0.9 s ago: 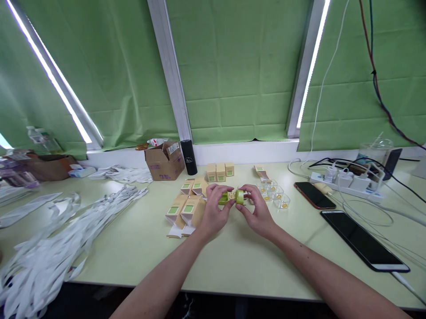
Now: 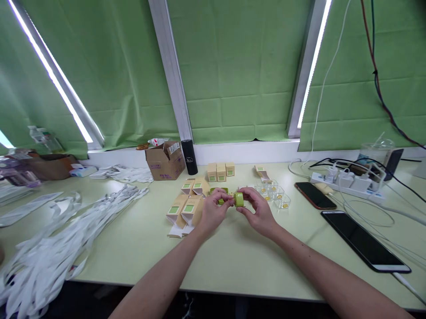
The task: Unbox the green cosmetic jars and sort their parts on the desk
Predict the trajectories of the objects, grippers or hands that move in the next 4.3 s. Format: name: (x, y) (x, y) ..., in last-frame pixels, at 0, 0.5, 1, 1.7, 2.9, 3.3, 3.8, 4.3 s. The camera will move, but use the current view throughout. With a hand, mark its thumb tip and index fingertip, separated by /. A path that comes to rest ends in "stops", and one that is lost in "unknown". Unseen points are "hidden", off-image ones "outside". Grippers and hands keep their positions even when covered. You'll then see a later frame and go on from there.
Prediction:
green square jar lid: (238, 199) (239, 197) (238, 197) (238, 202) (239, 198) (239, 198) (230, 190) (223, 186)
left hand: (234, 200)/(233, 201) (234, 200)/(233, 197) (236, 205)/(235, 190) (237, 206)/(241, 195) (237, 203)/(239, 192) (237, 204)/(238, 192) (226, 196)/(226, 183) (220, 184)/(221, 190)
right hand: (238, 206)/(237, 193) (237, 205)/(236, 192) (239, 203)/(239, 187) (244, 201)/(236, 201) (246, 199)/(242, 205) (246, 200)/(243, 206) (250, 196)/(245, 197) (245, 196)/(243, 201)

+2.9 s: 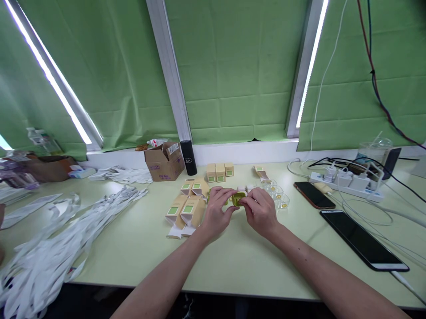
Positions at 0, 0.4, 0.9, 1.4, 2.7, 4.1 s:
green square jar lid: (238, 198) (238, 198) (229, 191) (222, 186) (227, 208) (224, 208)
left hand: (236, 204)/(238, 193) (236, 204)/(237, 192) (226, 196)/(225, 183) (219, 185)/(220, 191) (223, 213)/(221, 219) (219, 211)/(220, 214)
right hand: (245, 199)/(241, 205) (245, 200)/(242, 206) (249, 196)/(244, 198) (245, 196)/(242, 201) (243, 208)/(240, 212) (246, 202)/(240, 205)

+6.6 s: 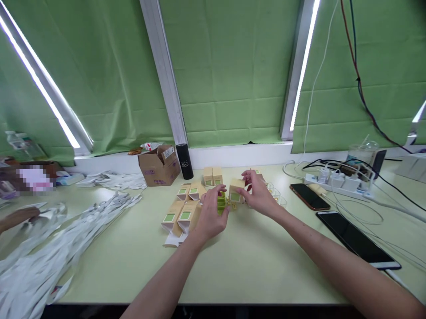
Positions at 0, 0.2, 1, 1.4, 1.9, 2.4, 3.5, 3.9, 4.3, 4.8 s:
small tan carton with green label: (236, 190) (239, 207) (241, 213) (242, 213) (242, 205) (239, 201) (241, 202) (243, 200) (241, 200) (239, 201)
left hand: (226, 207)/(226, 189) (234, 218)/(235, 193) (231, 219)/(236, 196) (238, 219)/(236, 199) (240, 216)/(238, 200) (234, 209)/(237, 199) (236, 212)/(237, 202) (237, 212)/(240, 194) (235, 211)/(237, 191) (233, 209)/(236, 192)
right hand: (238, 188)/(242, 177) (243, 212)/(243, 200) (261, 209)/(253, 196) (259, 206)/(253, 196) (249, 196)/(246, 186) (244, 209)/(243, 191) (255, 200)/(258, 187) (263, 202)/(248, 196) (255, 202)/(245, 197) (249, 205)/(243, 200)

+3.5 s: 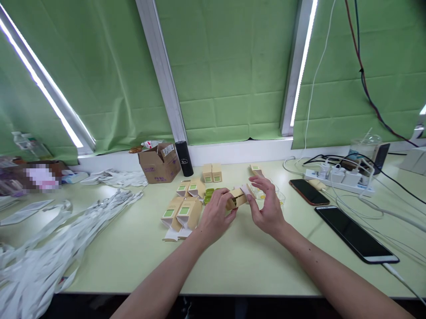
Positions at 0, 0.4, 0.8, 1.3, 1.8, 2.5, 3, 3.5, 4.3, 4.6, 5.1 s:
small tan carton with green label: (238, 198) (240, 196) (237, 196) (236, 197) (234, 196) (227, 189) (217, 184) (219, 184) (237, 187) (237, 187) (235, 190)
green jar lid with white insert: hidden (235, 199) (234, 198) (233, 198) (240, 195) (250, 191) (238, 211) stops
clear square jar base: hidden hidden hidden hidden hidden (251, 197) (238, 219) stops
left hand: (233, 208)/(234, 198) (234, 208)/(236, 190) (232, 206)/(233, 187) (230, 204)/(233, 188) (233, 207)/(241, 192) (224, 198)/(223, 181) (212, 185)/(208, 179) (213, 186)/(215, 182) (231, 205)/(229, 183) stops
right hand: (251, 196)/(254, 182) (260, 197)/(244, 192) (251, 198)/(241, 192) (246, 201)/(239, 196) (242, 198)/(243, 204) (256, 184)/(257, 187) (240, 204)/(242, 207) (238, 204)/(237, 201) (242, 192)/(241, 191) (241, 193)/(241, 191) (237, 196)/(238, 191)

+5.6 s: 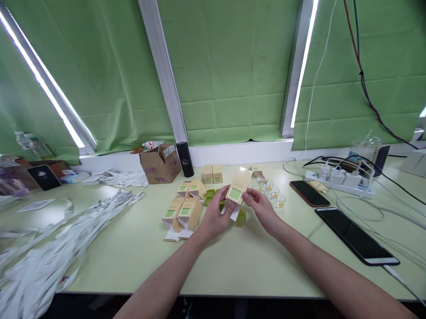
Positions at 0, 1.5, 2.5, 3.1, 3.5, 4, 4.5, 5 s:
small tan carton with green label: (238, 188) (241, 190) (232, 206) (216, 182) (216, 183) (216, 179) (231, 163) (242, 171)
left hand: (234, 204)/(232, 187) (232, 199)/(230, 194) (218, 197)/(221, 202) (220, 193)/(214, 200) (219, 192)/(216, 197) (214, 187)/(217, 191) (217, 188)/(221, 187) (220, 189)/(222, 190)
right hand: (243, 193)/(239, 191) (245, 192)/(242, 193) (246, 204)/(245, 190) (244, 204)/(238, 197) (236, 216)/(231, 215) (237, 205)/(228, 198) (248, 183)/(235, 178) (242, 180)/(246, 182)

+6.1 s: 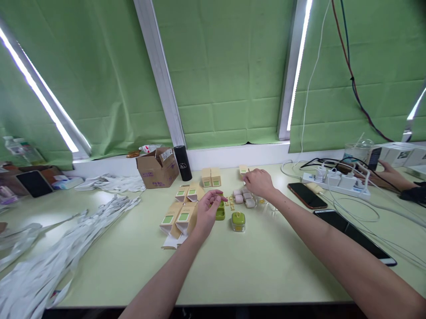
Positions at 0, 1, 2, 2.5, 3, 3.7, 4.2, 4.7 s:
green jar lid with white insert: (238, 219) (234, 203) (242, 198) (236, 206) (242, 209) (236, 206) (220, 195) (219, 194)
clear square jar base: (238, 228) (238, 206) (244, 204) (242, 206) (243, 204) (242, 205) (248, 204) (265, 201)
left hand: (221, 196)/(223, 195) (231, 205)/(229, 199) (225, 198)/(230, 205) (237, 215)/(234, 199) (237, 212)/(236, 205) (227, 203)/(229, 206) (214, 191)/(213, 194) (215, 192)/(213, 195)
right hand: (245, 177)/(248, 181) (242, 210)/(240, 212) (249, 202)/(241, 201) (240, 214)/(243, 195) (245, 215)/(239, 202) (240, 216)/(237, 201) (248, 212)/(243, 198) (270, 205)/(261, 196)

